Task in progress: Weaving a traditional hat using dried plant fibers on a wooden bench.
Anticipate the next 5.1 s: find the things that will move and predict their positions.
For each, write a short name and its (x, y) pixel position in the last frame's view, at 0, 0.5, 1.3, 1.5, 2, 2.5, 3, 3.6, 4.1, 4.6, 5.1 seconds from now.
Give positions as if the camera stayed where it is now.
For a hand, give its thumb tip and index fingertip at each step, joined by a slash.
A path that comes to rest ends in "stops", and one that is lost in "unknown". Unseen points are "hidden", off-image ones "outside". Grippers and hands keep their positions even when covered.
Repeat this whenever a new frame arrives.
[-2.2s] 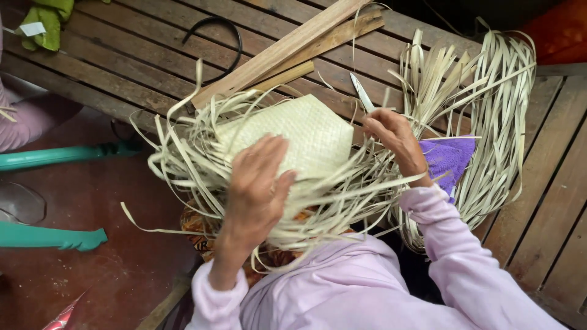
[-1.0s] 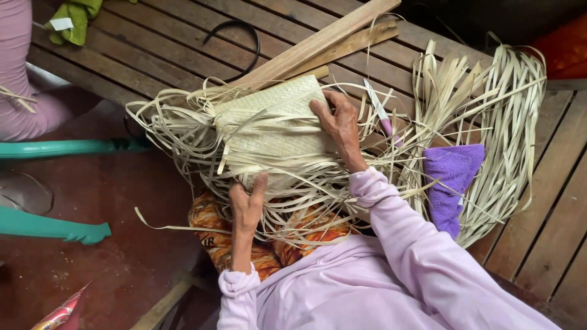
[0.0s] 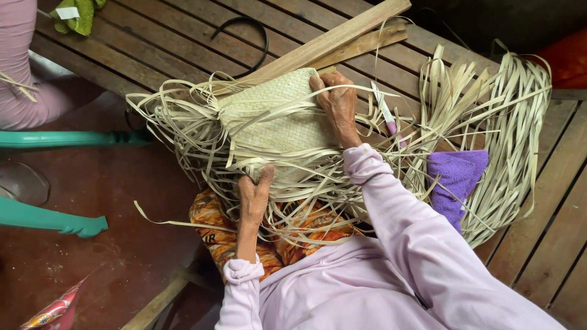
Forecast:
partly woven straw hat with loose fiber ends: (275, 126) (278, 128) (282, 137) (281, 132) (267, 143) (256, 168) (256, 182) (257, 179) (249, 188) (250, 192) (255, 196)
left hand: (274, 169)/(266, 189) (275, 175)/(272, 182) (243, 147)/(244, 145) (238, 146)/(240, 141) (219, 176)/(219, 164) (223, 211)/(220, 208) (223, 227)/(216, 209) (223, 227)/(217, 211) (181, 241)/(171, 237) (292, 171)/(262, 153) (307, 175)/(287, 154)
right hand: (313, 76)/(316, 89) (323, 85)/(322, 91) (341, 152)/(342, 138) (334, 180)/(321, 190) (370, 135)/(360, 128) (307, 179)/(312, 151) (313, 157)/(306, 142) (289, 123)/(281, 106) (287, 130)/(278, 123) (287, 134)/(281, 124) (294, 135)/(281, 126)

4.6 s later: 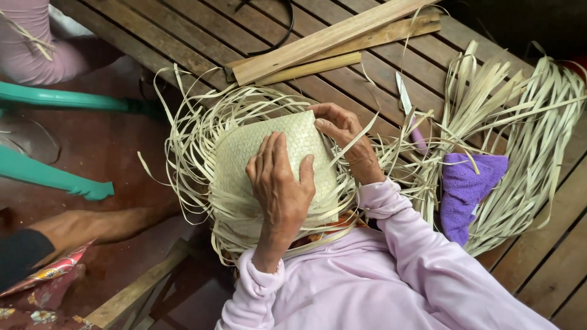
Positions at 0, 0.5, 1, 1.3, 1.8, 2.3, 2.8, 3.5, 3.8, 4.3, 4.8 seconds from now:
partly woven straw hat with loose fiber ends: (268, 172) (271, 177) (271, 184) (271, 183) (262, 137) (266, 143) (249, 169) (255, 183) stops
left hand: (312, 155)/(284, 135) (328, 161)/(309, 138) (338, 177)/(312, 145) (340, 207)/(300, 144) (339, 179)/(314, 113) (335, 195)/(307, 161) (327, 207)/(290, 147) (301, 162)/(293, 148) (293, 158)/(288, 151) (293, 154)/(288, 153) (291, 150)/(286, 150)
right hand: (312, 117)/(306, 106) (318, 120)/(304, 109) (315, 116)/(298, 116) (334, 135)/(315, 135) (327, 106)/(300, 104) (337, 100)/(318, 99) (325, 150)/(311, 122) (296, 164)/(292, 143) (291, 162)/(288, 148) (291, 156)/(289, 152) (300, 164)/(300, 141)

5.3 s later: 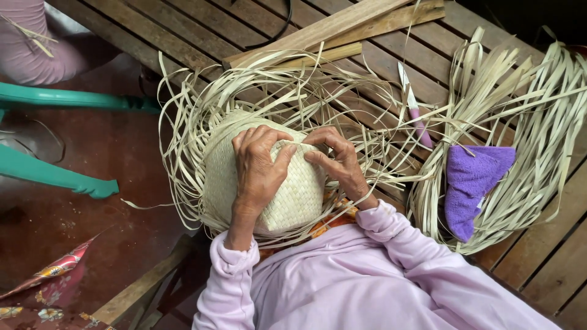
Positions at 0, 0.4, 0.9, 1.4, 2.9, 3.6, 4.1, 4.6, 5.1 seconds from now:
partly woven straw hat with loose fiber ends: (261, 174) (263, 172) (267, 176) (266, 178) (263, 179) (260, 179) (238, 144) (235, 141) (247, 141)
left hand: (295, 148)/(291, 141) (291, 147)/(289, 142) (277, 154)/(276, 153) (277, 154)/(276, 153) (277, 152)/(275, 151) (269, 141)/(270, 139) (287, 182)/(241, 149) (279, 194)/(268, 164) (285, 184)/(281, 170)
right hand: (303, 154)/(303, 143) (304, 152)/(303, 143) (313, 158)/(312, 140) (314, 154)/(312, 145) (308, 153)/(307, 153) (294, 152)/(296, 152) (283, 116)/(284, 121) (276, 115)/(277, 118) (269, 110)/(265, 73)

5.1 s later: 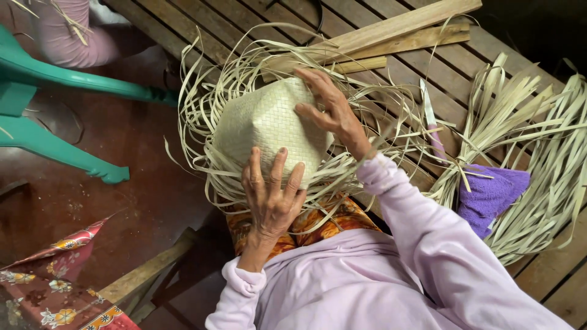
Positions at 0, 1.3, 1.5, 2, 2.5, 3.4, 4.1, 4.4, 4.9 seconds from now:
partly woven straw hat with loose fiber ends: (271, 135) (275, 160) (279, 161) (278, 152) (281, 152) (282, 155) (282, 156) (280, 155) (276, 157)
left hand: (303, 180)/(302, 165) (300, 143)/(281, 124) (297, 146)/(289, 133) (287, 126)/(291, 121) (293, 135)/(290, 120) (297, 141)/(294, 126) (296, 140)/(294, 127) (284, 139)/(282, 125) (309, 210)/(304, 217)
right hand: (296, 108)/(295, 73) (299, 134)/(287, 113) (300, 136)/(293, 120) (343, 150)/(337, 153) (332, 147)/(327, 159) (330, 160)/(331, 174) (327, 171)/(332, 183) (325, 172)/(331, 184) (321, 175)/(330, 185)

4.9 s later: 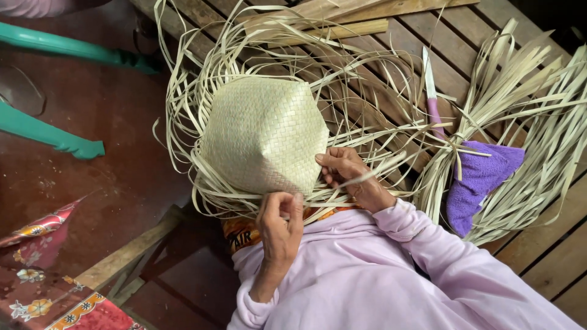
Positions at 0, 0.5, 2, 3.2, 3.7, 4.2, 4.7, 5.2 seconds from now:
partly woven straw hat with loose fiber ends: (264, 136) (257, 138) (255, 136) (244, 139) (249, 129) (259, 121) (264, 118) (276, 108)
left hand: (300, 194)/(295, 201) (307, 183)/(313, 202) (309, 186)/(310, 205) (137, 179)/(149, 176) (171, 131)/(183, 157) (196, 129)/(196, 131) (218, 118)/(215, 120) (228, 106)/(226, 109)
right hand: (313, 156)/(323, 166) (304, 156)/(313, 170) (315, 131)/(313, 123) (309, 128)/(305, 121) (331, 121)/(322, 118) (326, 130)/(322, 117) (302, 156)/(318, 115) (315, 125)/(333, 101)

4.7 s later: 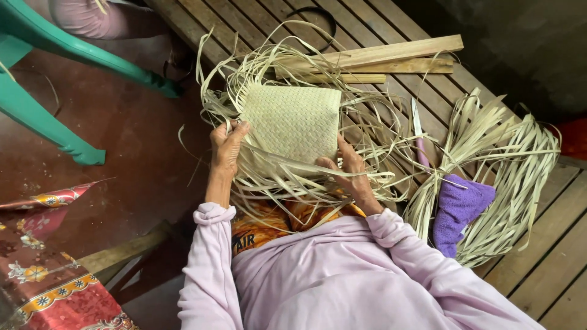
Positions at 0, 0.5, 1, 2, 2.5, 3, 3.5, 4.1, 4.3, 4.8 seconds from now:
partly woven straw hat with loose fiber ends: (289, 126) (297, 122) (318, 118) (333, 112) (325, 110) (329, 112) (340, 125) (343, 126) (344, 126) (338, 106)
left hand: (250, 121)/(246, 124) (259, 114)/(256, 117) (291, 93)/(284, 95) (315, 146)/(306, 142) (315, 149)/(308, 144) (311, 146)/(299, 140) (316, 159)/(296, 153) (302, 154)/(292, 147) (310, 150)/(298, 144) (306, 132)/(304, 143)
right hand: (317, 160)/(333, 129) (328, 140)/(344, 124) (344, 145)/(347, 130) (393, 125)/(393, 115) (343, 101)/(349, 81) (352, 89)/(359, 77) (375, 110)/(377, 103) (378, 107)/(377, 102) (378, 107)/(377, 101) (328, 159)/(334, 134)

